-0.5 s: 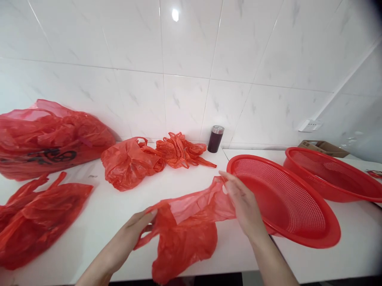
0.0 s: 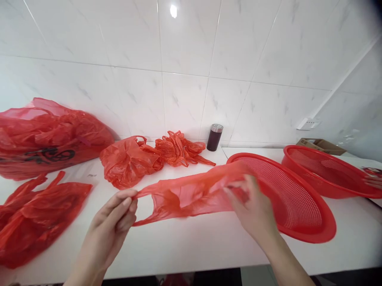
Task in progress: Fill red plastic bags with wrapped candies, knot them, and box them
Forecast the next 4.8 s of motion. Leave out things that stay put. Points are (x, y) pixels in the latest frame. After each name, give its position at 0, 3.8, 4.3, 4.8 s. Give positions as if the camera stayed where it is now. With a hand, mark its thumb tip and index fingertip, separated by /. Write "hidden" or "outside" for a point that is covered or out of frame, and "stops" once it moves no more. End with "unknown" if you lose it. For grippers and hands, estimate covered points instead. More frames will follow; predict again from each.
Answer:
handful of wrapped candies: hidden (271, 199) (271, 209) (262, 195)
right hand: (229, 193)/(232, 177) (268, 198)/(266, 183) (269, 212)/(274, 201) (264, 203)/(258, 189)

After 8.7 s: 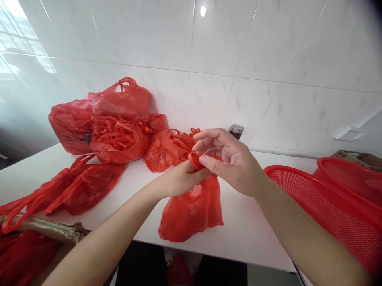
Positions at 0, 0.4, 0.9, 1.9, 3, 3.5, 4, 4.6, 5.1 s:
red plastic bag: (191, 207) (185, 199) (186, 194) (184, 201) (189, 197) (187, 192) (191, 199) outside outside
left hand: (214, 171)/(209, 177) (194, 154)/(193, 171) (192, 168)/(196, 177) (173, 177)/(179, 176) (179, 178)/(174, 175) (163, 181)/(158, 178) (188, 189)/(190, 183) outside unknown
right hand: (204, 158)/(195, 146) (212, 168)/(209, 166) (192, 198)/(191, 175) (202, 178)/(195, 166) (205, 181)/(202, 182) (218, 182)/(214, 179) (216, 180)/(213, 177) (196, 188)/(198, 187) (81, 251)/(81, 230)

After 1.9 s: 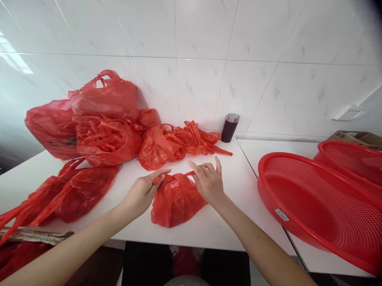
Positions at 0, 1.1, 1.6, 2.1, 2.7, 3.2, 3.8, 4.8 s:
red plastic bag: (177, 200) (186, 193) (184, 188) (188, 196) outside outside outside outside
left hand: (164, 176)/(171, 174) (175, 174)/(170, 171) (158, 179)/(154, 176) (184, 185)/(186, 179) outside unknown
right hand: (197, 173)/(188, 162) (202, 175)/(199, 176) (215, 175)/(211, 172) (212, 173)/(209, 170) (193, 183)/(196, 182) (75, 260)/(74, 239) (76, 260)/(81, 244) (72, 263)/(82, 246)

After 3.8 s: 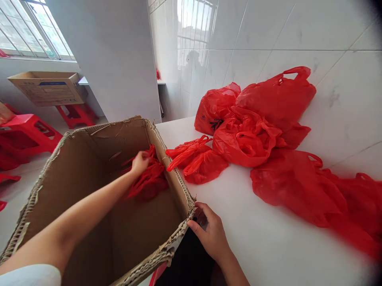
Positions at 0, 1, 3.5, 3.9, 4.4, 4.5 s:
knotted red bag of candies: (205, 167) (208, 171) (162, 207) (166, 202) stops
knotted red bag of candies: (186, 150) (186, 150) (186, 150) (186, 150) (192, 146) (183, 136)
left hand: (154, 157)/(152, 153) (213, 167)/(206, 164) (161, 198)/(160, 198) unknown

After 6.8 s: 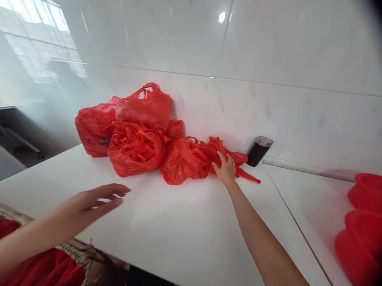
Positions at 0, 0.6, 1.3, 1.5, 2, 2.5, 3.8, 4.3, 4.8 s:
red plastic bag: (215, 156) (246, 180) (229, 212) (233, 214) (248, 223) (252, 222) (243, 216) (250, 246) (261, 254)
left hand: (118, 198)/(122, 191) (198, 169)/(201, 157) (220, 194)/(223, 203) (213, 197)/(217, 202) (241, 231)/(232, 212) (209, 208)/(206, 206) (234, 207)/(233, 195) (246, 229)/(231, 202) unknown
right hand: (215, 164)/(218, 157) (271, 200)/(264, 194) (246, 215)/(245, 210) (249, 213)/(245, 215) (260, 210)/(256, 215) (285, 217)/(289, 221) (378, 278)/outside (372, 238)/(377, 229) (326, 256)/(318, 228)

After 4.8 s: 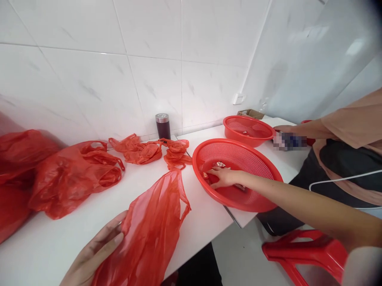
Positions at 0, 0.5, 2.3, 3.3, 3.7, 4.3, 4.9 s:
red plastic bag: (149, 234) (159, 232) (155, 223) (156, 223) (142, 227) (104, 204) (71, 218)
handful of wrapped candies: (214, 171) (210, 174) (158, 212) (158, 212) (158, 212) hidden hidden
handful of wrapped candies: (240, 187) (240, 187) (232, 181) (179, 166) (137, 233) hidden hidden
right hand: (207, 184)/(206, 167) (205, 184)/(206, 163) (224, 181)/(231, 168) (176, 181)/(173, 172) (177, 198)/(169, 183) (147, 120)/(149, 114) (141, 150)/(141, 145)

